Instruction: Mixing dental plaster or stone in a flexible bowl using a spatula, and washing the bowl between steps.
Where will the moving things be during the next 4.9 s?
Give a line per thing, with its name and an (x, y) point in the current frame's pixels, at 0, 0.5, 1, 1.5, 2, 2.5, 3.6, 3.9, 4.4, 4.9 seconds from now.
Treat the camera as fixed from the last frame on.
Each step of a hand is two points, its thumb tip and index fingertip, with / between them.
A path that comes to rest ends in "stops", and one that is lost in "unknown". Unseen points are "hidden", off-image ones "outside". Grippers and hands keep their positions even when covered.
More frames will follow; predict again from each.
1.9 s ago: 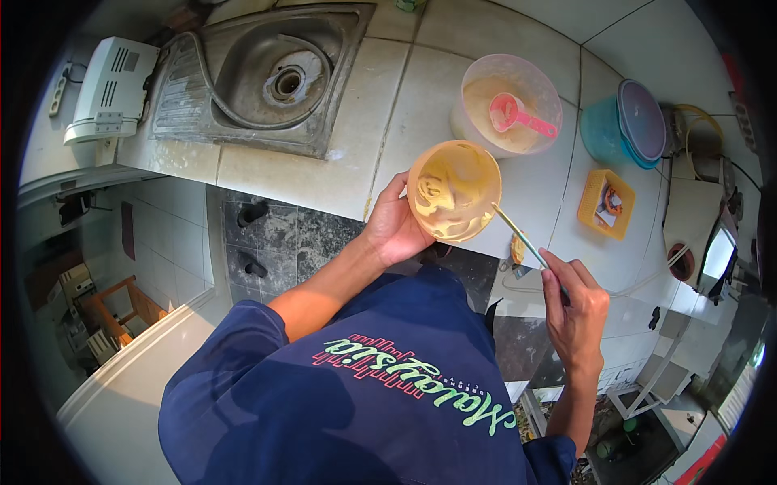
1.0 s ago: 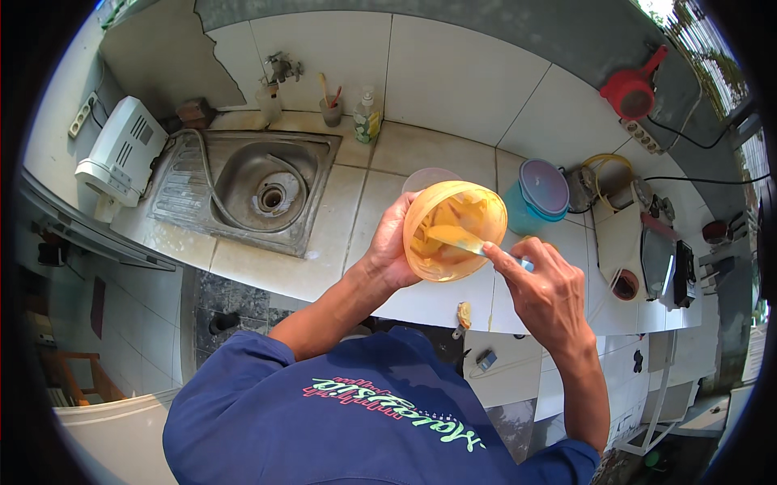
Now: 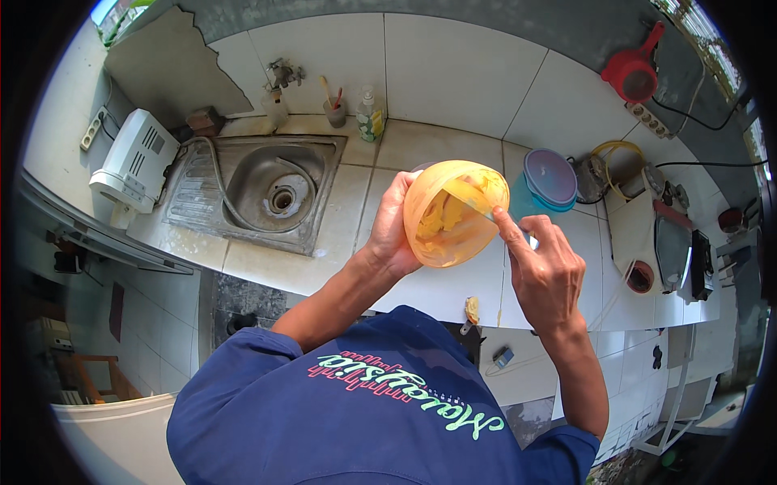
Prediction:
yellow flexible mixing bowl: (455, 212) (442, 207) (397, 211) (414, 249) (459, 285) (454, 284) (492, 305) (451, 292) (371, 313) (372, 323)
light blue plastic spatula: (488, 211) (471, 228) (408, 289) (447, 343) (488, 332) (496, 336) (505, 348) (515, 342) (495, 333) (486, 334)
left hand: (415, 174)/(441, 170) (403, 165)/(443, 159) (344, 195)/(371, 181) (384, 224)/(410, 215) (427, 252)/(464, 250) (428, 264)/(452, 262) (467, 276)/(499, 275) (426, 274)/(450, 267) (347, 308)/(364, 294) (348, 317)/(366, 304)
right hand: (520, 250)/(500, 214) (485, 240)/(486, 228) (429, 305)/(398, 303) (453, 361)/(459, 341) (512, 346)/(509, 332) (513, 341)/(503, 331) (531, 349)/(523, 342) (529, 344)/(520, 340) (501, 348)/(503, 337) (491, 350)/(493, 337)

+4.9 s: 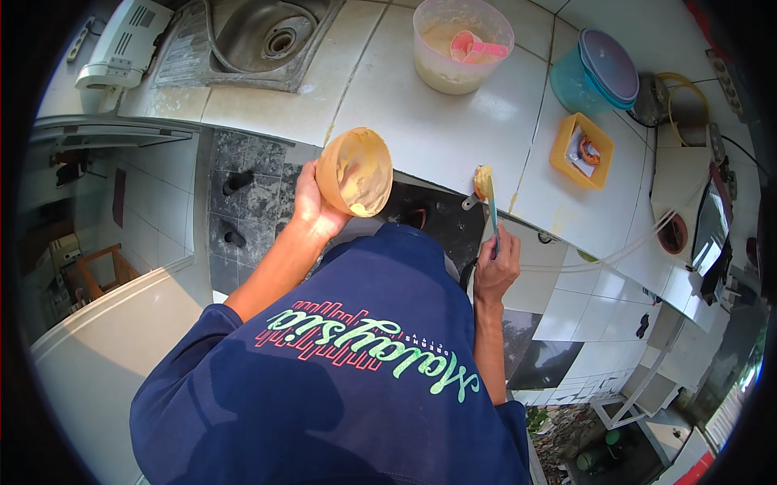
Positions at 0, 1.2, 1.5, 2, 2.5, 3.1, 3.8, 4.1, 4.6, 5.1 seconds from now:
yellow flexible mixing bowl: (354, 172) (392, 139) (382, 153) (366, 165) (362, 171) (363, 174) (360, 177) (360, 178) stops
light blue plastic spatula: (493, 217) (496, 238) (505, 221) (502, 211) (505, 209) (504, 223) (501, 227) (502, 229) (503, 222) (503, 209)
left hand: (324, 162)/(350, 148) (360, 123)/(393, 115) (353, 137)/(381, 129) (334, 156)/(361, 141) (333, 163)/(359, 146) (334, 159)/(360, 149) (332, 162)/(358, 152) (332, 161)/(357, 152) (329, 162)/(356, 153) (326, 166)/(351, 156)
right hand: (495, 240)/(501, 224) (497, 256)/(502, 240) (512, 242)/(514, 224) (511, 232)/(511, 213) (512, 227)/(513, 210) (511, 243)/(512, 227) (509, 248)/(511, 233) (509, 249)/(511, 234) (510, 245)/(511, 229) (510, 229)/(512, 213)

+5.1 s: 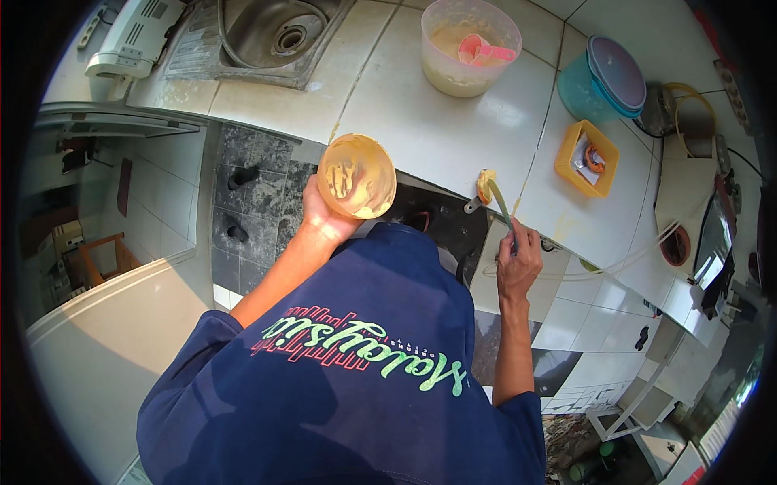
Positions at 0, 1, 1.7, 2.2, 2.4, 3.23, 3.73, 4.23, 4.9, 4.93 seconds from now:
yellow flexible mixing bowl: (357, 177) (418, 155) (430, 105) (441, 77) (459, 80) (454, 36) (472, 9) (492, 32) (346, 46) (343, 49)
light blue plastic spatula: (505, 213) (485, 174) (499, 172) (500, 219) (483, 142) (439, 148) (468, 113) (527, 145) (496, 229) (493, 223)
left hand: (329, 163)/(355, 154) (374, 109)/(422, 118) (372, 73)/(423, 62) (383, 56)/(429, 38) (410, 37)/(466, 32) outside/(474, 5) outside outside/(515, 3) (320, 8)/(351, 16) (318, 11)/(349, 19)
right hand: (512, 234)/(514, 218) (515, 205)/(509, 176) (498, 202)/(490, 174) (492, 238)/(502, 214) (488, 175)/(503, 150) (449, 166)/(450, 154) (452, 151)/(472, 121) (535, 180)/(548, 150) (488, 245)/(502, 239) (487, 241)/(501, 235)

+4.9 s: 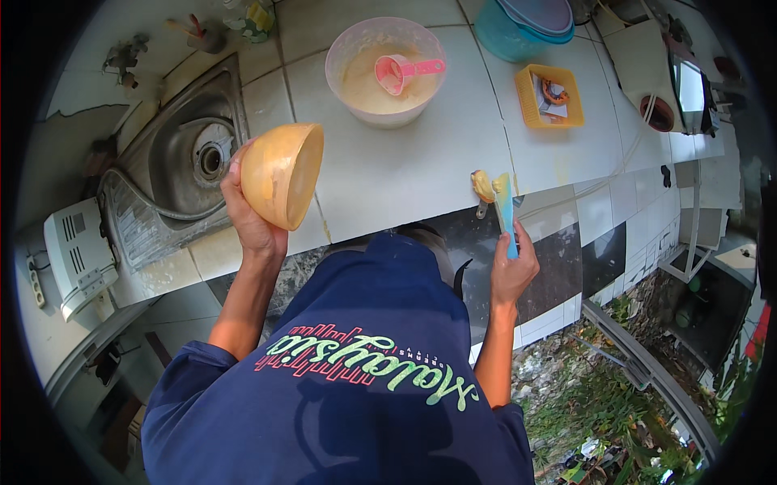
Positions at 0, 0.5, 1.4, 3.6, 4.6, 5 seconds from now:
yellow flexible mixing bowl: (282, 175) (282, 192) (281, 189) (279, 201) (346, 182) (342, 176)
light blue plastic spatula: (506, 215) (497, 210) (506, 215) (513, 196) (431, 207) (517, 192)
left hand: (229, 162)/(259, 138) (229, 181)/(256, 156) (230, 180)/(255, 158) (229, 198)/(250, 176) (305, 175)/(332, 162) (307, 170)/(332, 158)
right hand: (511, 234)/(519, 220) (501, 228)/(506, 211) (519, 233)/(520, 217) (527, 213)/(523, 198) (449, 221)/(450, 203) (526, 202)/(525, 194)

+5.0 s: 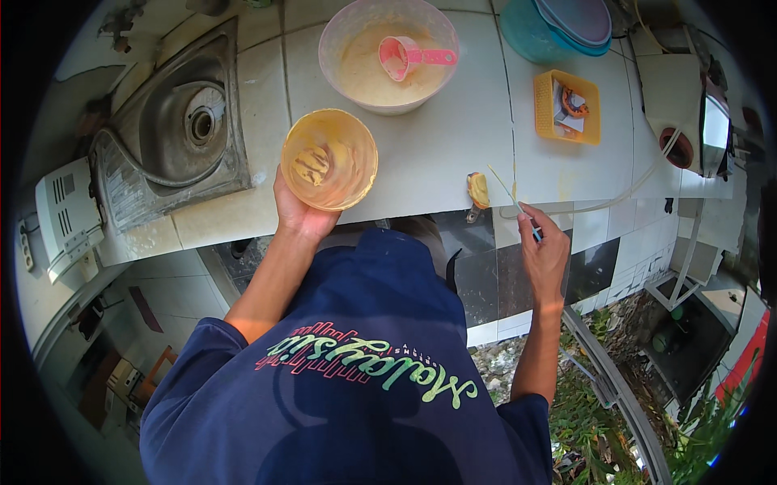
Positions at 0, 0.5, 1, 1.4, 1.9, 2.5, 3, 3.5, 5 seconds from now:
yellow flexible mixing bowl: (329, 160) (324, 163) (319, 166) (357, 159) (339, 176) (319, 197) (320, 209) (356, 199) (389, 202)
light blue plastic spatula: (515, 202) (513, 204) (512, 232) (405, 229) (503, 206) (502, 220) (497, 204) (494, 241) (445, 256)
right hand: (522, 215)/(523, 205) (520, 213)/(521, 203) (520, 249)/(522, 234) (429, 259)/(422, 236) (510, 218)/(510, 204) (509, 236)/(509, 221) (505, 216)/(501, 202) (498, 259)/(501, 241) (467, 279)/(466, 264)

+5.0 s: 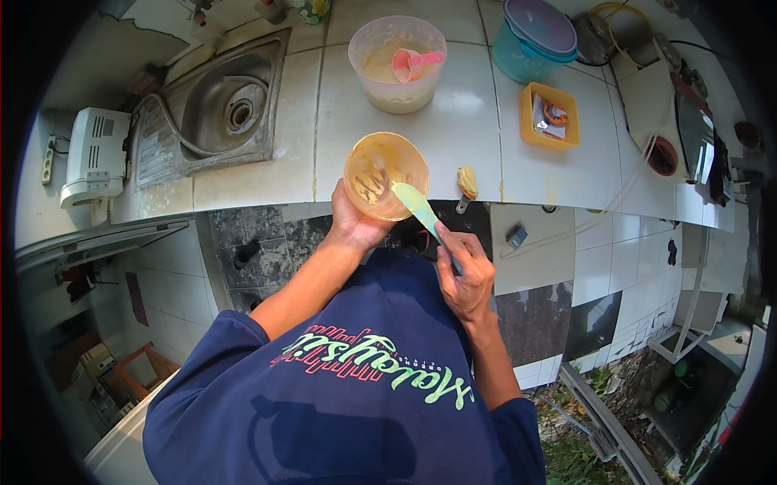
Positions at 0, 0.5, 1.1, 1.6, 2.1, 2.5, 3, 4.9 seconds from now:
yellow flexible mixing bowl: (386, 177) (352, 182) (361, 186) (393, 185) (393, 167) (420, 173) (370, 193) hidden
light blue plastic spatula: (430, 221) (497, 188) (487, 222) (460, 207) (438, 214) (492, 218) stops
left hand: (354, 167)/(382, 154) (321, 178)/(345, 162) (331, 179)/(356, 163) (342, 163)/(377, 146) (340, 158)/(377, 137) (365, 150)/(405, 128) (324, 182)/(348, 156) unknown
right hand: (451, 250)/(449, 226) (507, 205)/(503, 189) (502, 241)/(498, 221) (481, 220)/(471, 201) (456, 244)/(450, 221) (512, 240)/(507, 214) (498, 237)/(499, 222) (505, 234)/(505, 220)

